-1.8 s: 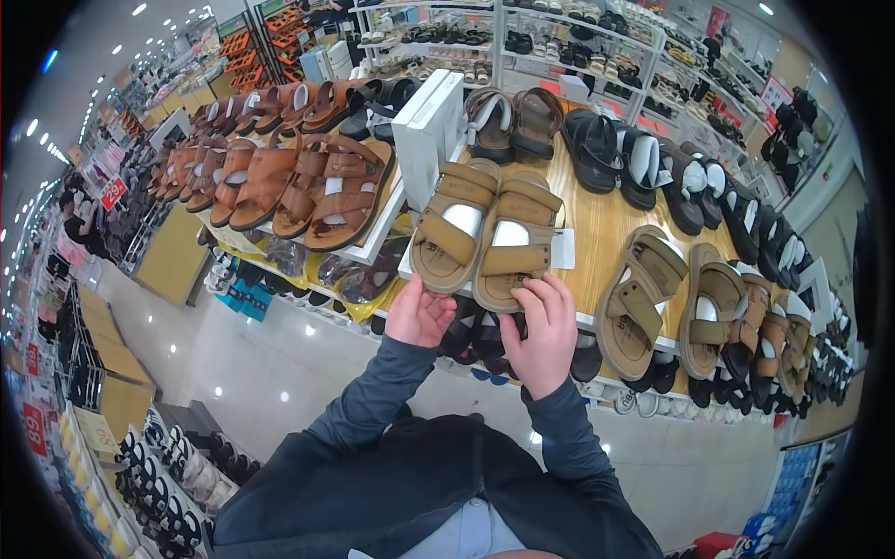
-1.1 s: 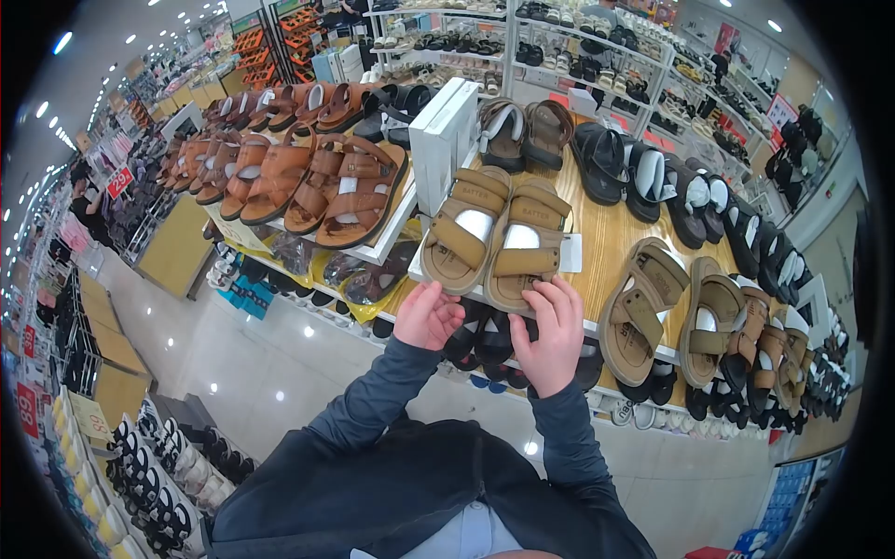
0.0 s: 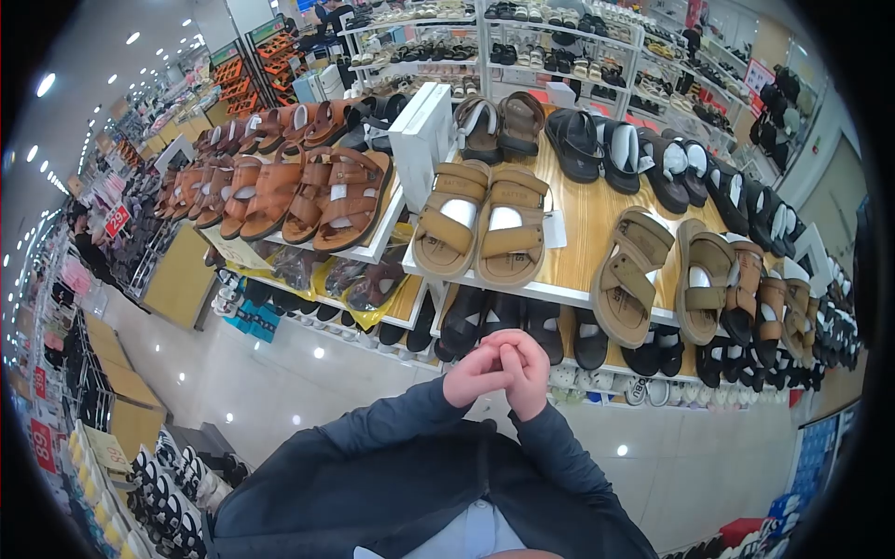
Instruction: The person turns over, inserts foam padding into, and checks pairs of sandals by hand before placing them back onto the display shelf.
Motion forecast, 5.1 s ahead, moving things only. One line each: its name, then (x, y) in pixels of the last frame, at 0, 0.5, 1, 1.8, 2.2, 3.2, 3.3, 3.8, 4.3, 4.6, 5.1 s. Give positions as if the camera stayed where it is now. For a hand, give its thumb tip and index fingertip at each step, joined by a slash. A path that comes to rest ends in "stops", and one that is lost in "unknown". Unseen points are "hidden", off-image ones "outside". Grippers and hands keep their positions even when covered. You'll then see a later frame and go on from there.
olive cross-strap sandal: (631, 275) (631, 275) (631, 275) (631, 275) (631, 275) (638, 272) (640, 275) (629, 278) (632, 273) (633, 273) (620, 260)
white foam insert: hidden hidden hidden hidden (669, 236) (670, 237) (671, 237) (660, 237) (654, 224) (655, 224) (643, 216)
left hand: (506, 380)/(522, 359) (458, 427)/(470, 402) (466, 464)/(492, 443) (601, 395)/(626, 382) (620, 352)/(646, 323) (629, 343)/(655, 319) (628, 350)/(654, 322) (622, 338)/(633, 323) (633, 332)/(642, 319) (637, 327)/(648, 322) (613, 332)/(626, 321)
right hand: (505, 348)/(494, 342) (461, 396)/(450, 378) (475, 436)/(465, 419) (688, 384)/(693, 365) (712, 337)/(686, 330) (716, 334)/(693, 332) (715, 332)/(690, 333) (710, 334)/(692, 326) (702, 336)/(685, 341) (687, 340)/(724, 305) (670, 330)/(708, 287)

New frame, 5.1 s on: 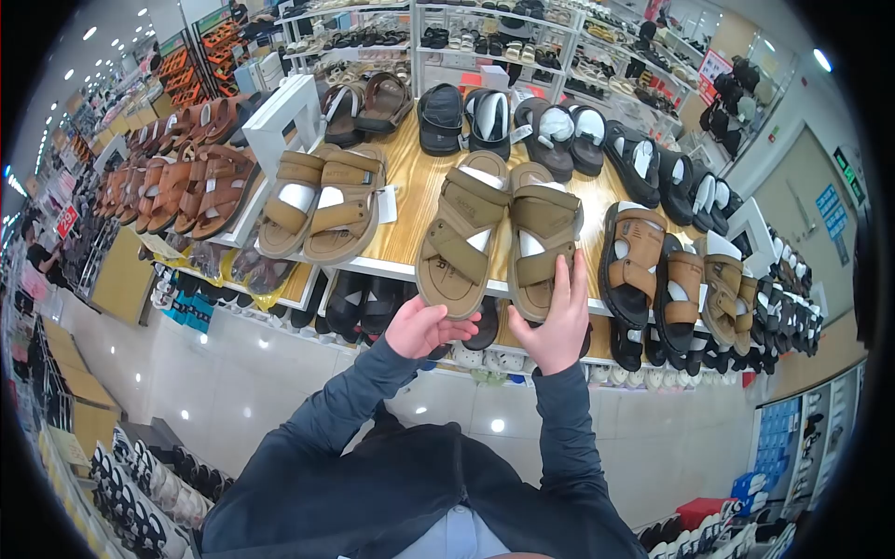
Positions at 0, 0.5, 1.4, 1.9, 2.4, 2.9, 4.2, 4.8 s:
olive cross-strap sandal: (464, 232) (462, 227) (461, 230) (449, 232) (444, 240) (456, 270) (456, 286) (477, 300)
white foam insert: (480, 182) (476, 185) (480, 186) (470, 187) (469, 199) (475, 262) (503, 276) (526, 296)
left hand: (441, 308)/(464, 296) (441, 312)/(465, 297) (439, 281)/(468, 284) (415, 278)/(440, 283) (387, 305)/(412, 296) (372, 332)/(404, 321) (373, 349)/(392, 336) (388, 360)/(409, 349)
right hand: (520, 308)/(564, 257) (517, 308)/(560, 261) (517, 297)/(558, 252) (513, 294)/(557, 250) (513, 300)/(558, 253) (494, 289)/(509, 236) (567, 257)/(580, 225) (580, 260)/(563, 226)

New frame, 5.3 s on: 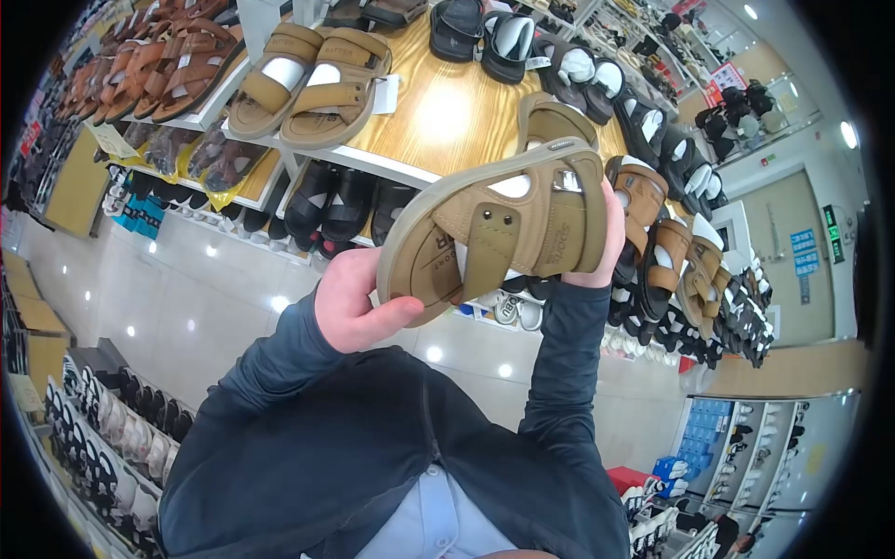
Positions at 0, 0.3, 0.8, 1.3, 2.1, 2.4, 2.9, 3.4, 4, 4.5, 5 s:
olive cross-strap sandal: (496, 231) (528, 242) (531, 250) (536, 262) (544, 288) (534, 295) (535, 300) (531, 298) (528, 309) (512, 302) (513, 302)
white foam insert: (513, 186) (546, 212) (543, 236) (542, 262) (540, 293) (520, 306) (515, 327) (519, 338) hidden hidden hidden
left hand: (417, 309)/(428, 280) (449, 341)/(451, 302) (455, 348)/(450, 303) (457, 360)/(449, 314) (461, 375)/(461, 327) (443, 350)/(470, 314) (424, 340)/(454, 301) (430, 347)/(432, 276) (438, 367)/(439, 280) (439, 361)/(425, 270) (431, 356)/(429, 268)
right hand: (606, 189)/(583, 157) (613, 199)/(589, 178) (619, 199)/(588, 177) (628, 203)/(598, 168) (638, 224)/(611, 202) (636, 244)/(613, 212) (642, 261)/(613, 219) (637, 303)/(618, 234) (631, 339)/(614, 251) (626, 306)/(602, 242) (626, 330)/(611, 240)

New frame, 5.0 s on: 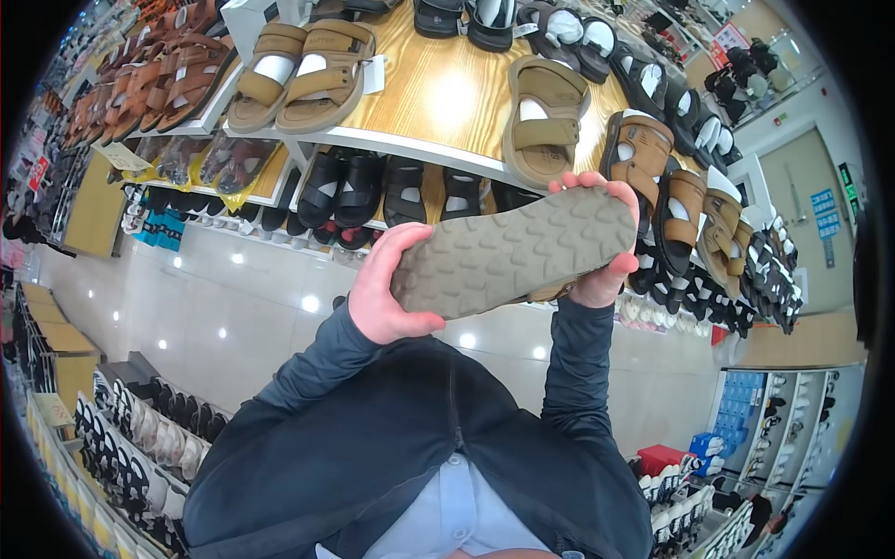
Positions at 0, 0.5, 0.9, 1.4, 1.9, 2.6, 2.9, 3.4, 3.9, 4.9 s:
olive cross-strap sandal: (512, 254) (520, 262) (514, 261) (520, 275) (494, 272) (515, 263) (442, 203) (447, 224) (436, 226) (375, 231)
white foam insert: hidden hidden hidden hidden hidden hidden (478, 226) (491, 248) (482, 228) (449, 82)
left hand: (437, 321)/(426, 230) (448, 332)/(425, 230) (448, 336)/(412, 218) (443, 348)/(432, 227) (420, 338)/(414, 204) (442, 346)/(444, 234) (356, 299)/(419, 248) (352, 292)/(424, 256) (347, 287)/(416, 266) (296, 292)/(368, 265)
right hand: (634, 272)/(610, 182) (648, 280)/(624, 189) (644, 283)/(622, 191) (650, 324)/(656, 213) (618, 324)/(596, 214) (607, 263)/(572, 205) (533, 262)/(540, 208) (517, 288)/(501, 210) (514, 263)/(505, 211) (472, 42)/(465, 46)

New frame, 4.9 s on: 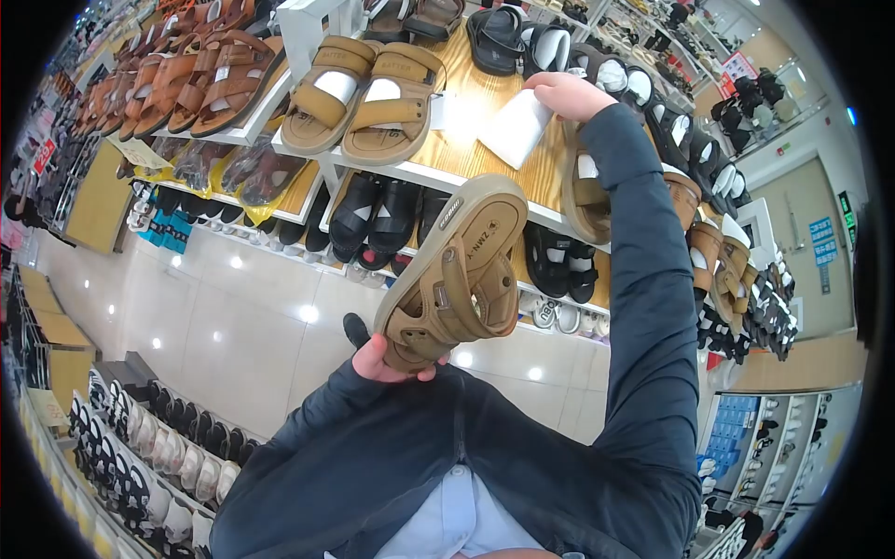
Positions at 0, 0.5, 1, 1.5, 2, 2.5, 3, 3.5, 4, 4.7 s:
olive cross-strap sandal: (450, 277) (489, 280) (545, 315) (540, 313) (506, 279) (433, 275) (429, 264) (441, 266) (448, 285) (443, 291)
left hand: (371, 335)/(436, 307) (411, 351)/(439, 283) (464, 366)/(484, 277) (461, 345)/(491, 271) (428, 297)/(402, 198) (357, 294)/(354, 204) (348, 281)/(349, 191) (362, 258)/(376, 205) (374, 248)/(399, 223) (404, 219)/(437, 210)
right hand: (540, 90)/(528, 90) (599, 289)/(601, 198) (620, 337)/(632, 259) (610, 348)/(626, 266) (583, 346)/(623, 271) (540, 333)/(570, 278) (547, 307)/(551, 273) (526, 342)/(541, 304) (496, 381)/(535, 341) (474, 385)/(498, 339)

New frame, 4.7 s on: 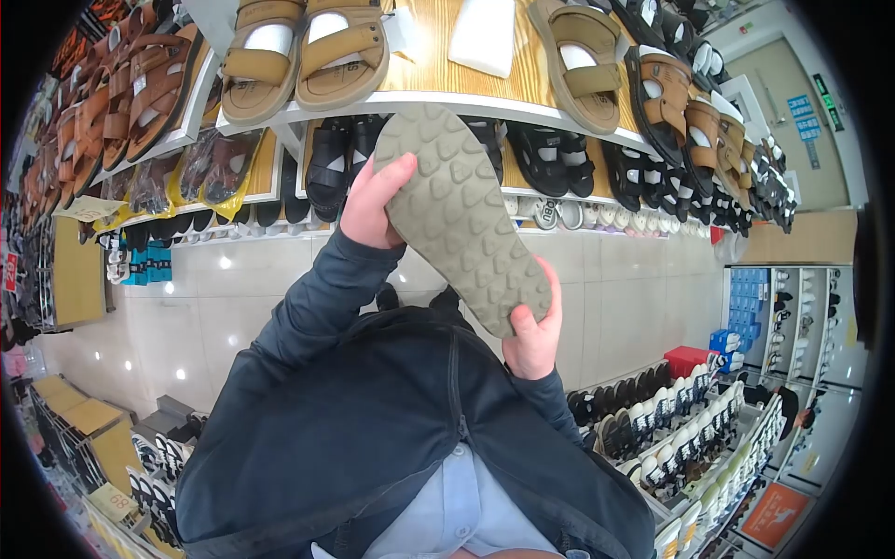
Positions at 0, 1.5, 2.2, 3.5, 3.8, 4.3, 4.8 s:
olive cross-strap sandal: (460, 221) (459, 238) stops
left hand: (394, 154)/(426, 134) (350, 179)/(430, 118) (339, 180)/(418, 125) (327, 160)/(423, 113) (351, 148)/(425, 127) (367, 150)/(429, 126) (382, 145)/(438, 123)
right hand: (524, 314)/(529, 256) (485, 341)/(530, 272) (492, 335)/(523, 265) (568, 303)/(535, 263) (566, 294)/(527, 266) (565, 287)/(526, 269) (559, 285)/(521, 269)

